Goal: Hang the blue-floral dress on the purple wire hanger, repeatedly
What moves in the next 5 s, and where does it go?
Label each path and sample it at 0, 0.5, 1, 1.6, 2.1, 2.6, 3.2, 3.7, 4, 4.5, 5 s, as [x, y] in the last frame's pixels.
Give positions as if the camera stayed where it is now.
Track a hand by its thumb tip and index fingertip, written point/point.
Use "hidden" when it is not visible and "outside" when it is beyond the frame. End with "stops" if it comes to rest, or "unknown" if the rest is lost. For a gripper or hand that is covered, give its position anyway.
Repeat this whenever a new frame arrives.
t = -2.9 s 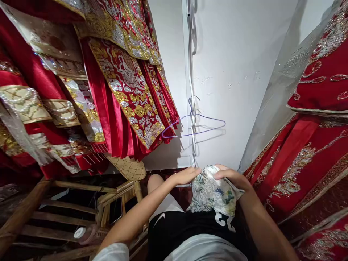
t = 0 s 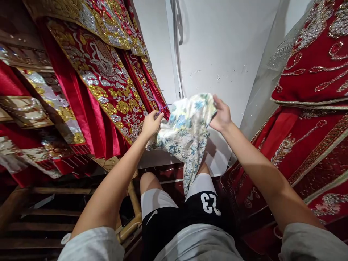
blue-floral white dress: [188, 134] [146, 184] [181, 147] [182, 151] [180, 149] [182, 147] [181, 147] [184, 148] [185, 148] [185, 150] [184, 140]
purple wire hanger: hidden [153, 131] [192, 112] [187, 120] [186, 119] [186, 119] [185, 119] [186, 112] [186, 111] [185, 110] [180, 119]
left hand: [162, 113]/[161, 117] [161, 113]/[178, 128] [174, 153]/[174, 151] [189, 177]/[186, 169] [182, 175]/[180, 169] [187, 175]/[182, 166] [191, 170]/[191, 174] [191, 173]/[192, 178] [186, 177]/[187, 182] [188, 121]/[189, 123] [143, 136]/[145, 139]
right hand: [215, 93]/[193, 102] [179, 154]/[177, 127] [199, 125]/[206, 116] [187, 164]/[189, 169] [189, 171]/[191, 181] [191, 171]/[191, 176] [191, 171]/[193, 177] [189, 121]/[190, 124] [188, 115]/[187, 120] [189, 124]/[188, 129] [194, 153]/[194, 159]

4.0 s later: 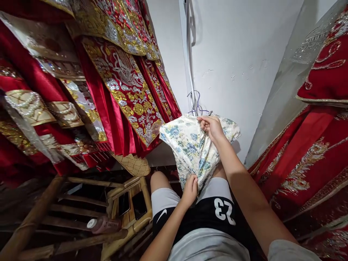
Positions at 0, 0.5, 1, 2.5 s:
blue-floral white dress: [196, 149] [196, 151] [195, 140] [201, 164]
purple wire hanger: [197, 111] [196, 110] [192, 119] [192, 119]
left hand: [197, 177]/[197, 182] [199, 121]/[200, 123] [156, 135]/[157, 138] unknown
right hand: [199, 115]/[199, 120] [200, 124]/[199, 129] [205, 153]/[205, 160] [210, 137]/[208, 133]

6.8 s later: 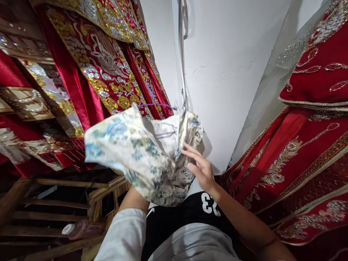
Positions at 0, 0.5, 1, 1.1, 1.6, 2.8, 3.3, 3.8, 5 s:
blue-floral white dress: [155, 154] [177, 148] [176, 149] [175, 145] [185, 146] [183, 145] [186, 154] [186, 174] [186, 154]
right hand: [187, 164]/[180, 151] [194, 165]/[190, 167] [184, 164]/[186, 172] [187, 163]/[188, 171] [182, 163]/[182, 169] [185, 136]/[186, 141] [195, 157]/[198, 165] [193, 140]/[182, 148] [203, 129]/[200, 131]

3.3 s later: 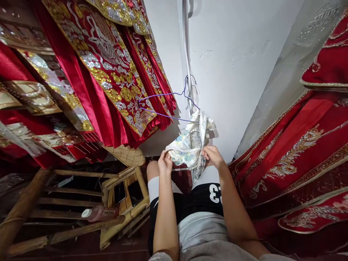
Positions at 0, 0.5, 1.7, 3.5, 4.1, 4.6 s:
blue-floral white dress: [191, 146] [192, 166] [191, 146] [186, 139] [159, 173] [184, 139]
purple wire hanger: [175, 106] [175, 106] [175, 106] [188, 101] [142, 138] [197, 101]
left hand: [165, 150]/[165, 152] [199, 153]/[204, 153] [165, 133]/[163, 134] [147, 108]/[154, 106] [150, 111]/[166, 119] unknown
right hand: [200, 149]/[203, 157] [199, 132]/[187, 141] [209, 120]/[206, 122] [227, 105]/[217, 111] [186, 146]/[179, 123] [212, 117]/[217, 103]

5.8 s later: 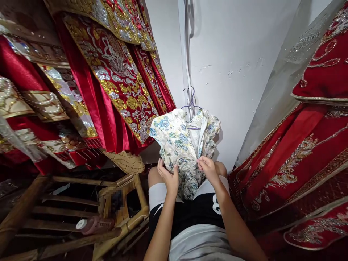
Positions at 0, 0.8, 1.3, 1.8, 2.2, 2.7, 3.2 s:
blue-floral white dress: [186, 149] [188, 144] [194, 148] [190, 144] [195, 151] [203, 169] [196, 160]
purple wire hanger: [191, 116] [192, 107] [191, 106] [186, 116] stops
left hand: [178, 165]/[168, 159] [195, 171]/[198, 174] [192, 114]/[193, 118] [154, 135]/[156, 136] [172, 148]/[173, 150] [201, 155]/[207, 152] [177, 164]/[169, 169]
right hand: [196, 160]/[202, 166] [194, 116]/[195, 119] [194, 115]/[196, 120] [200, 150]/[202, 155] [200, 161]/[202, 166] [198, 162]/[194, 158] [204, 131]/[199, 124]

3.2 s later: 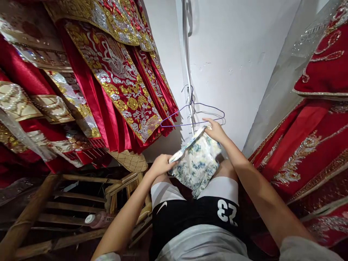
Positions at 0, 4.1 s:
blue-floral white dress: [197, 161] [188, 145]
right hand: [205, 132]/[200, 124] [192, 160]/[194, 168]

